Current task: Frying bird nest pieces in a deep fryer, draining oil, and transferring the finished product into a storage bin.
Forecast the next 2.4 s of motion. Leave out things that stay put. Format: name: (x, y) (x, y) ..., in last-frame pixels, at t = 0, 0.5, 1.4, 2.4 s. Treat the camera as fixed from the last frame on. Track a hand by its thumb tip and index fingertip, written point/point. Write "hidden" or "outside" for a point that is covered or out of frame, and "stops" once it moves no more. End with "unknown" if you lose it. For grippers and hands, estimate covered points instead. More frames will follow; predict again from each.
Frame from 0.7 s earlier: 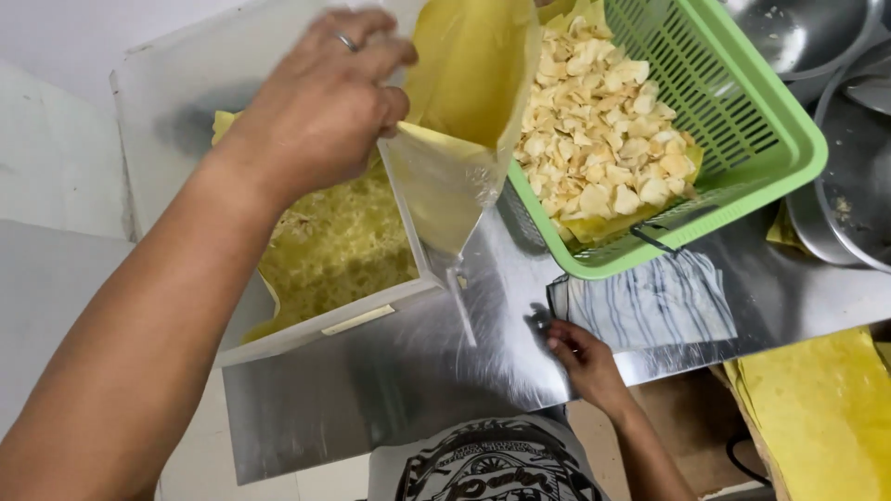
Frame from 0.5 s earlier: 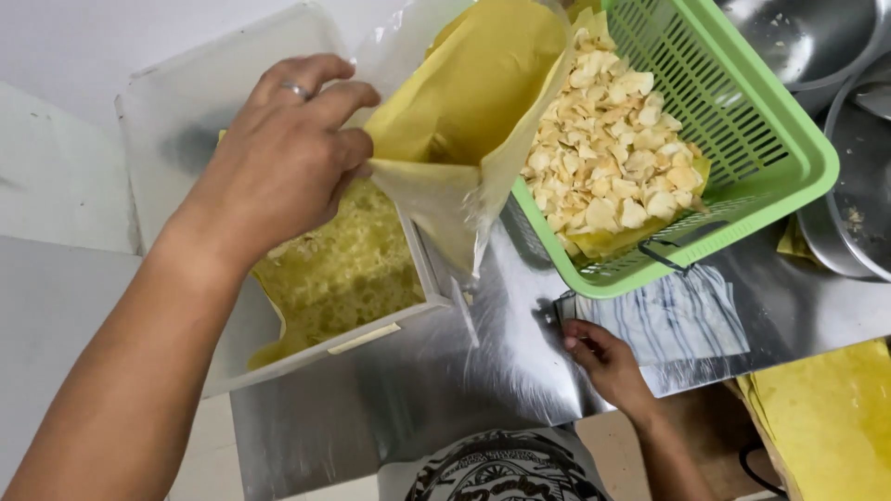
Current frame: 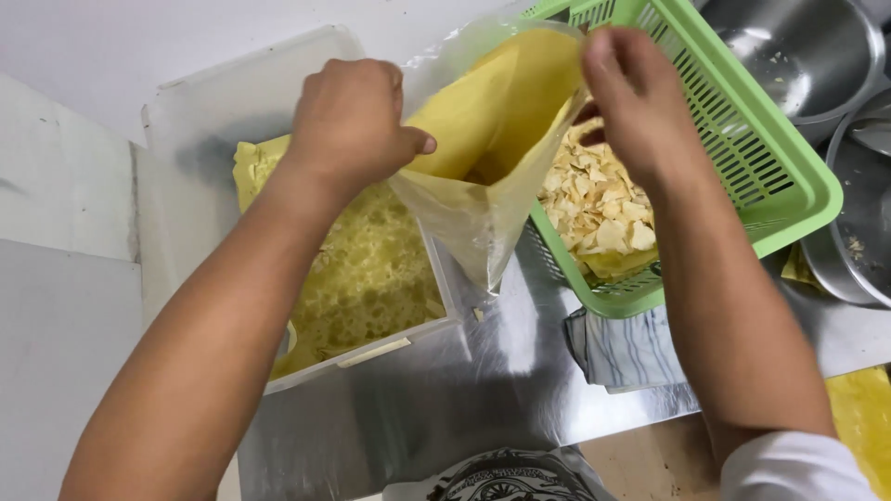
clear plastic bag lined with yellow paper: (483, 150) (445, 120) (427, 104) (427, 104)
left hand: (411, 141)/(381, 127) (301, 60)/(330, 54) (368, 287)/(364, 255) (611, 389)/(610, 343)
right hand: (582, 63)/(593, 53) (564, 33)/(549, 29) (542, 343)/(534, 325) (631, 364)/(631, 346)

